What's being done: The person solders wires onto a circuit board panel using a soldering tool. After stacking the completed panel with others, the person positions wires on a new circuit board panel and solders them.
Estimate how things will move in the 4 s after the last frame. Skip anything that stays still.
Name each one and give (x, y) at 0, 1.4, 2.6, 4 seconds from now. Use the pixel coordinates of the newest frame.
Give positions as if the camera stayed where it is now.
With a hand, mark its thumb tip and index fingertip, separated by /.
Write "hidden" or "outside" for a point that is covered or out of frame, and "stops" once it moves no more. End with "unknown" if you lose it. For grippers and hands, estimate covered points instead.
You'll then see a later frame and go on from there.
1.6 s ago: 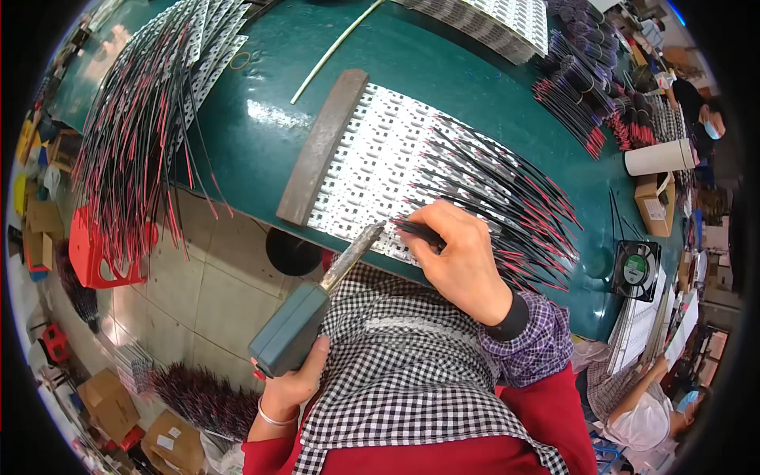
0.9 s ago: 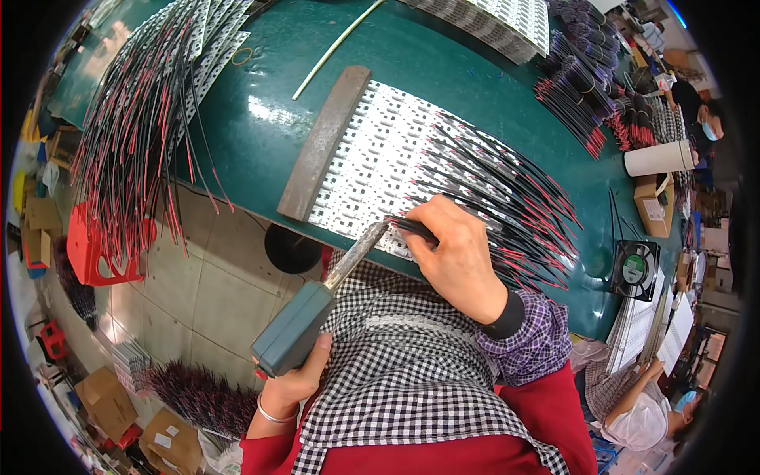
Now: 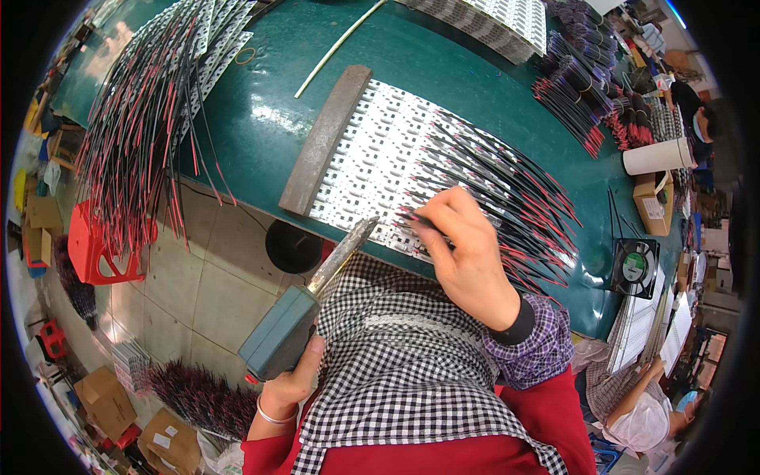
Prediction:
dark teal soldering gun: (286, 327) (306, 325) (252, 292) (288, 241)
small bunch of black and red wires: (433, 227) (419, 242) (419, 240) (572, 132)
left hand: (319, 346)/(304, 318) (325, 343)/(315, 322) (291, 303)/(277, 285) (325, 241)/(302, 220)
right hand: (418, 232)/(417, 219) (405, 243)/(409, 236) (401, 240)/(407, 235) (574, 143)/(571, 129)

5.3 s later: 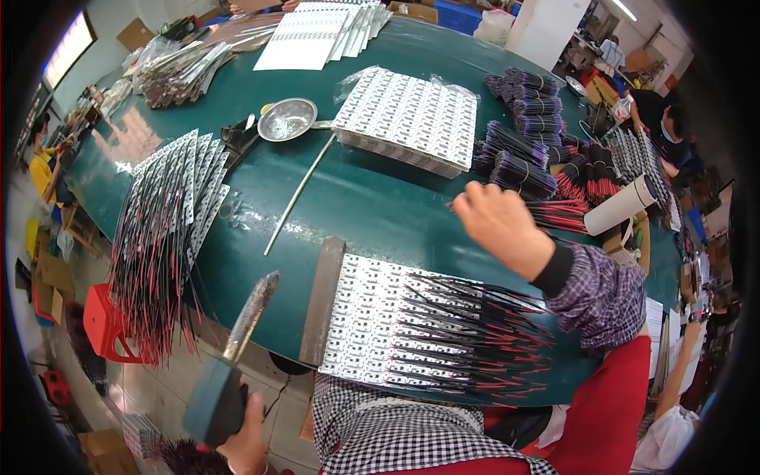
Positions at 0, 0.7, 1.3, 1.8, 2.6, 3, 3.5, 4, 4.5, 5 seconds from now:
dark teal soldering gun: (217, 395) (279, 354) (298, 333) (313, 339) (330, 336) (331, 335) (328, 338) (314, 347) (307, 349) (314, 352)
thick bunch of black and red wires: (522, 211) (451, 240) (422, 269) (421, 269) (417, 269) (417, 268) (417, 260) (416, 261) (420, 277) (419, 279)
left hand: (246, 396)/(222, 378) (318, 371)/(301, 345) (331, 354)/(310, 329) (341, 359)/(322, 335) (351, 352)/(341, 345) (352, 352)/(341, 345) (348, 353)/(337, 344) (342, 361)/(330, 346) (335, 364)/(319, 341) (341, 372)/(325, 349)
right hand: (466, 213)/(470, 207) (414, 250)/(412, 245) (396, 272)/(402, 262) (397, 275)/(404, 265) (398, 273)/(406, 268) (398, 273)/(407, 269) (398, 268)/(407, 266) (396, 268)/(403, 263) (406, 284)/(406, 271) (399, 285)/(402, 273)

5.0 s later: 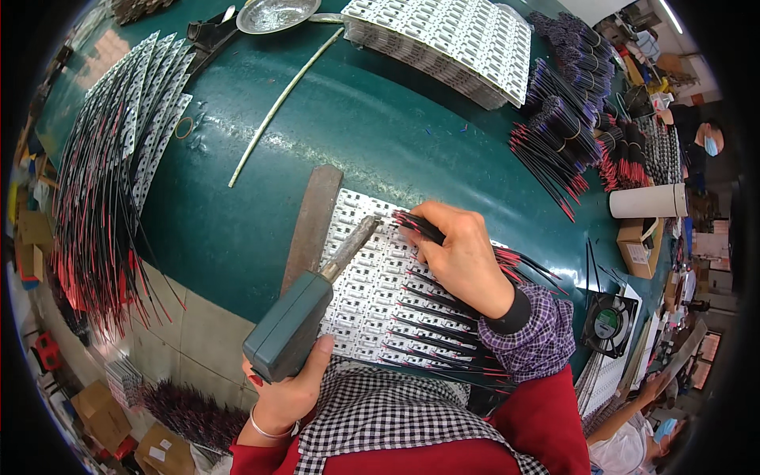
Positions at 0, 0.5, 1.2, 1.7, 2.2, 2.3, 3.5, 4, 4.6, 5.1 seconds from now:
dark teal soldering gun: (292, 321) (307, 318) (302, 323) (292, 331) (279, 333) (283, 336) (304, 335) (297, 338) (284, 348) (279, 349)
thick bunch of black and red wires: (435, 234) (430, 235) (432, 228) (430, 231) (436, 253) (433, 250) (426, 248) (428, 245) (427, 247) (427, 266)
left hand: (327, 347)/(307, 317) (334, 345)/(318, 319) (333, 344)/(316, 322) (327, 350)/(310, 328) (315, 354)/(297, 328) (318, 355)/(300, 328) (329, 351)/(318, 340) (326, 358)/(310, 336) (320, 365)/(305, 345) (313, 366)/(296, 342)
right hand: (407, 236)/(412, 221) (405, 238)/(412, 221) (405, 232)/(414, 219) (403, 234)/(413, 220) (412, 254)/(415, 241) (407, 252)/(412, 239) (399, 248)/(408, 238) (400, 246)/(411, 240) (399, 248)/(410, 239) (403, 273)/(407, 256)

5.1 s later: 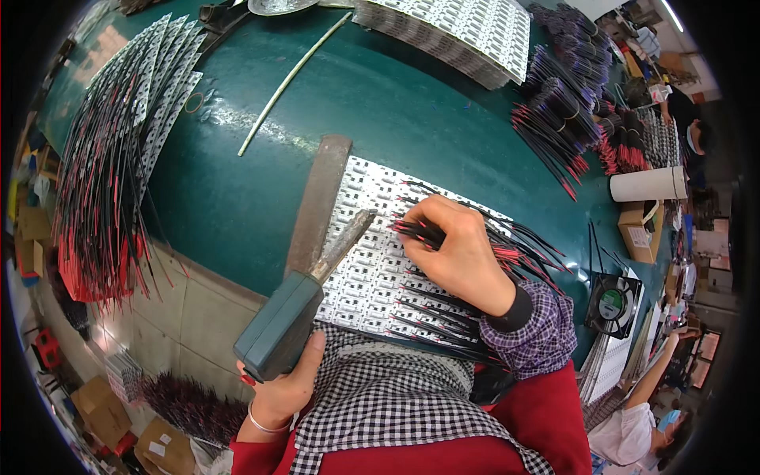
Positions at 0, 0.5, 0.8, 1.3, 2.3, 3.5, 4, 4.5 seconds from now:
dark teal soldering gun: (283, 322) (298, 320) (305, 319) (297, 325) (275, 334) (293, 337) (299, 334) (282, 341)
thick bunch of black and red wires: (432, 235) (427, 235) (425, 235) (427, 233) (436, 254) (421, 249) (420, 249) (426, 254)
left hand: (317, 340)/(300, 314) (326, 342)/(310, 316) (329, 337)/(318, 326) (325, 344)/(311, 322) (310, 352)/(294, 328) (322, 349)/(312, 339) (323, 350)/(313, 340) (316, 358)/(300, 336)
right hand: (409, 242)/(413, 225) (405, 241)/(408, 223) (404, 242)/(406, 223) (405, 240)/(408, 221) (415, 254)/(413, 237) (398, 252)/(404, 237) stops

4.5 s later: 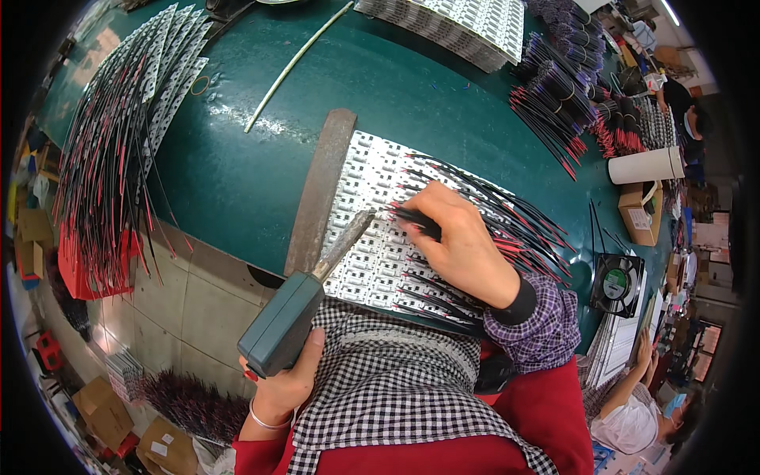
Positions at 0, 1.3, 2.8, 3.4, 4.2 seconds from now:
dark teal soldering gun: (285, 319) (289, 324) (286, 333) (278, 337) (299, 334)
thick bunch of black and red wires: (431, 227) (429, 238) (426, 233) (425, 253) (422, 249)
left hand: (321, 337)/(304, 315) (319, 342)/(305, 319) (320, 350)/(306, 329) (312, 355)/(297, 329) (319, 350)/(311, 336)
right hand: (409, 226)/(409, 210) (402, 238)/(408, 225) (400, 234)/(409, 226) (401, 255)/(405, 245) (402, 254)/(408, 241)

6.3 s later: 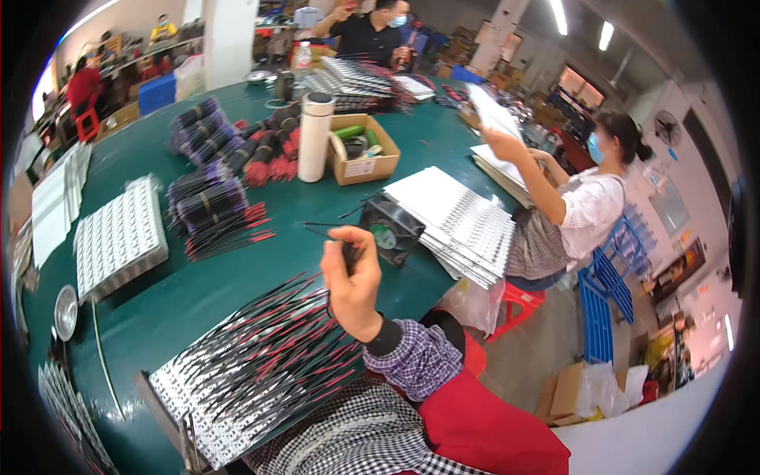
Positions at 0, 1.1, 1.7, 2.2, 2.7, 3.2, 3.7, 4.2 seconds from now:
dark teal soldering gun: (194, 457) outside outside outside outside stops
thick bunch of black and red wires: (348, 256) (255, 238) (238, 397) (243, 413) stops
right hand: (327, 245)/(334, 232) (263, 270)/(264, 267) (233, 408)/(227, 400) (236, 423)/(232, 414) (241, 422)/(232, 417) (238, 425)/(232, 418) stops

